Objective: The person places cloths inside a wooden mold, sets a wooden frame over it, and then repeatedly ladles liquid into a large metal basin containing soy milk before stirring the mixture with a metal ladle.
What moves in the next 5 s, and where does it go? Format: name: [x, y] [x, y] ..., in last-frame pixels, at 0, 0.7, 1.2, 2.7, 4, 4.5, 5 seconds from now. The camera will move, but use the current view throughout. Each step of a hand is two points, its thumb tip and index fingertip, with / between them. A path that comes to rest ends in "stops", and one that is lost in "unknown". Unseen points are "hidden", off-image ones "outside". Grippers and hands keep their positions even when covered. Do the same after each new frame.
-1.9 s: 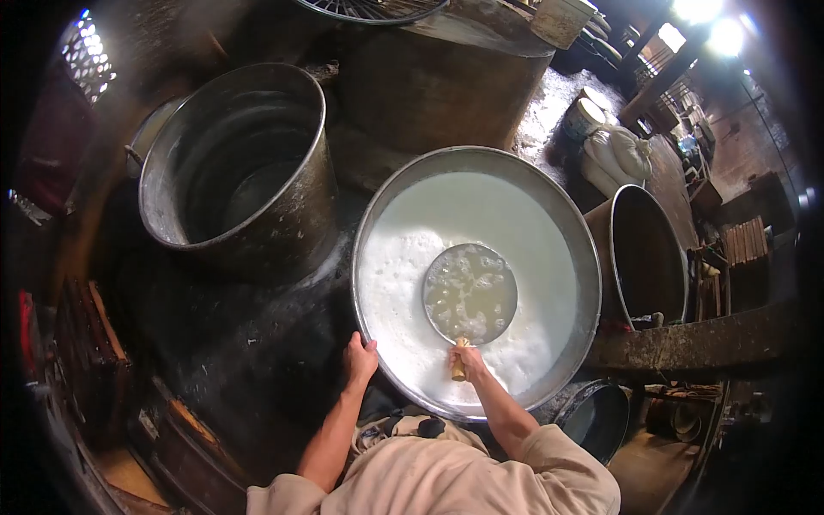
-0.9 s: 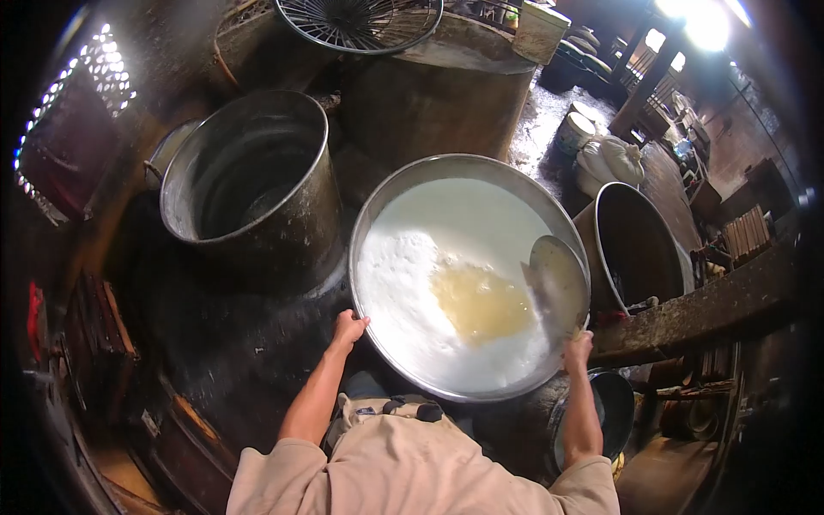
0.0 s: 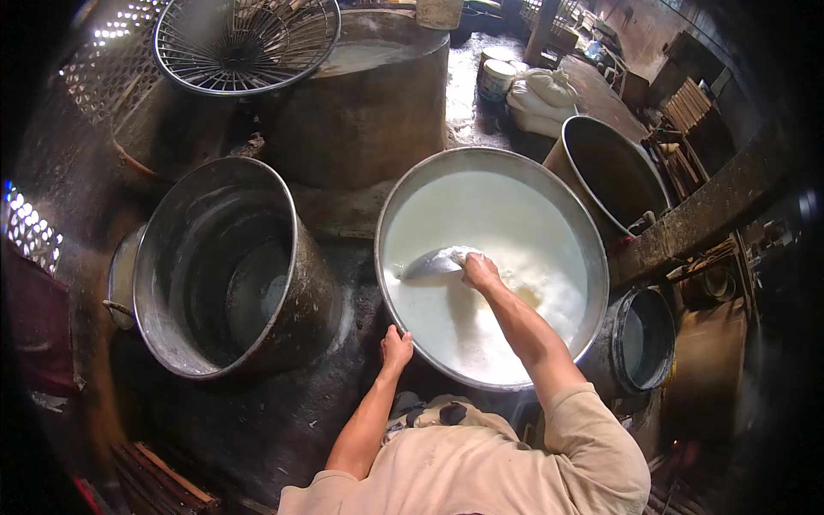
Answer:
metal ladle with wooden handle: [438, 264] [534, 324] [586, 256] [436, 234] [581, 270] [521, 293] [468, 322]
right hand: [469, 274]/[469, 267] [566, 337]/[568, 328] [616, 287]/[616, 276] [478, 254]/[479, 242] [616, 295]/[616, 280] [552, 316]/[553, 309] [506, 353]/[507, 342]

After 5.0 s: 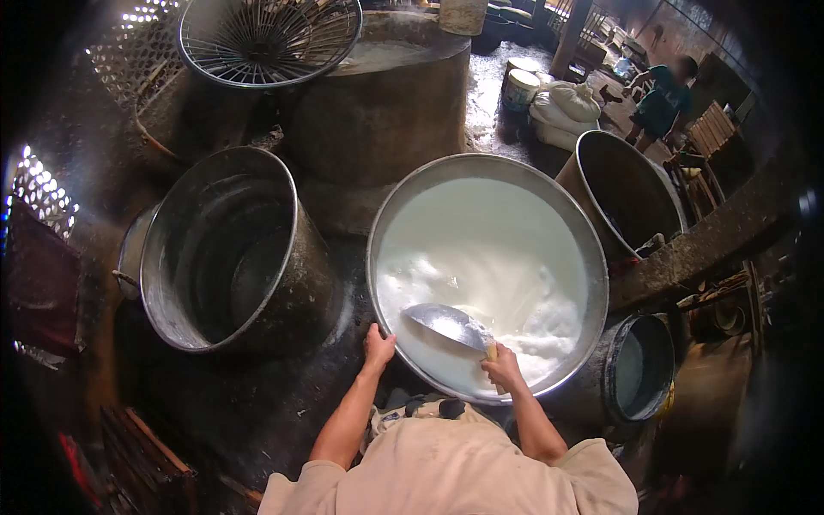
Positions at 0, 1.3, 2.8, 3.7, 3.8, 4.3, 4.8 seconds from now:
metal ladle with wooden handle: [451, 328] [511, 343] [450, 329] [460, 301] [473, 315] [541, 352] [549, 283]
right hand: [486, 365]/[489, 353] [544, 359]/[545, 351] [485, 368]/[489, 354] [495, 317]/[495, 313] [501, 331]/[504, 327] [583, 371]/[582, 356] [576, 310]/[578, 301]

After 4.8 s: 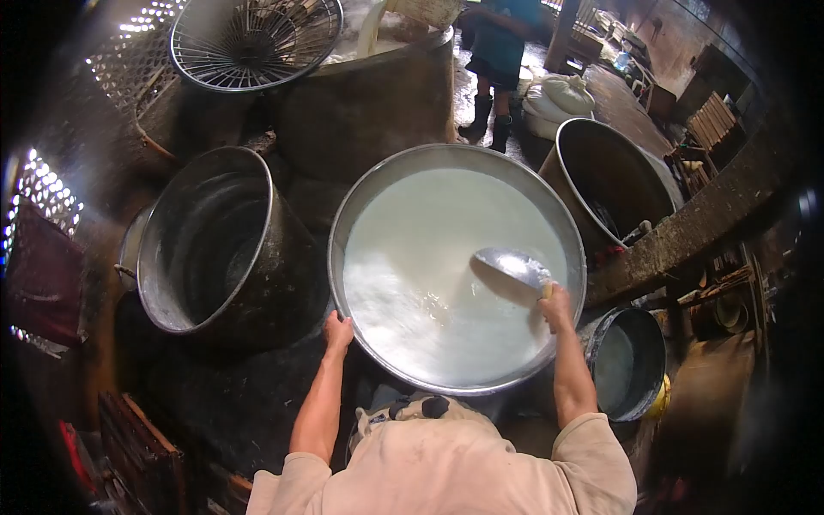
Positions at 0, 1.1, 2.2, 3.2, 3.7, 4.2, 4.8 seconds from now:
metal ladle with wooden handle: [515, 270] [387, 252] [486, 336] [456, 300] [394, 300] [399, 244] [466, 324]
right hand: [545, 299]/[548, 290] [435, 289]/[445, 259] [526, 356]/[530, 346] [490, 330]/[492, 324] [441, 338]/[444, 320] [437, 259]/[439, 251] [500, 344]/[504, 336]

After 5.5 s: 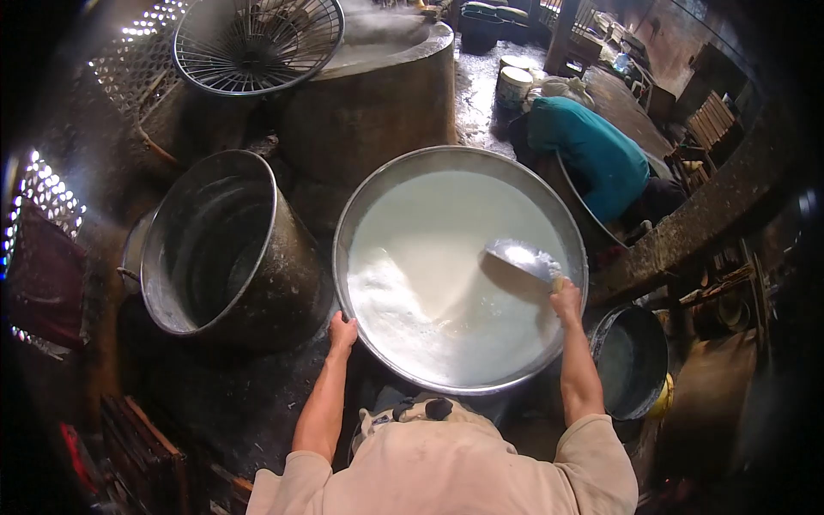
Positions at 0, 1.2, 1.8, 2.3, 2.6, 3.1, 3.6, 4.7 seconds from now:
metal ladle with wooden handle: [525, 261] [393, 228] [444, 296] [503, 337] [539, 272] [474, 299] [411, 313] [461, 318]
right hand: [558, 295]/[560, 284] [440, 255]/[442, 237] [476, 311]/[481, 303] [552, 358]/[553, 345] [580, 307]/[582, 293] [510, 327]/[511, 320] [450, 352]/[454, 337] [490, 333]/[497, 327]

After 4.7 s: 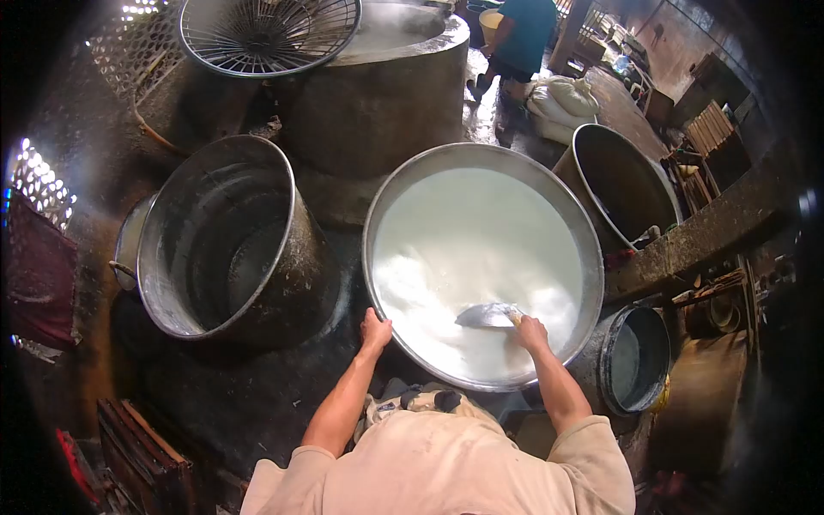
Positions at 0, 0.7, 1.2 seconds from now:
metal ladle with wooden handle: [489, 317] [573, 273] [514, 295]
right hand: [518, 331]/[524, 325] [610, 306]/[611, 291] [546, 320]/[546, 315]

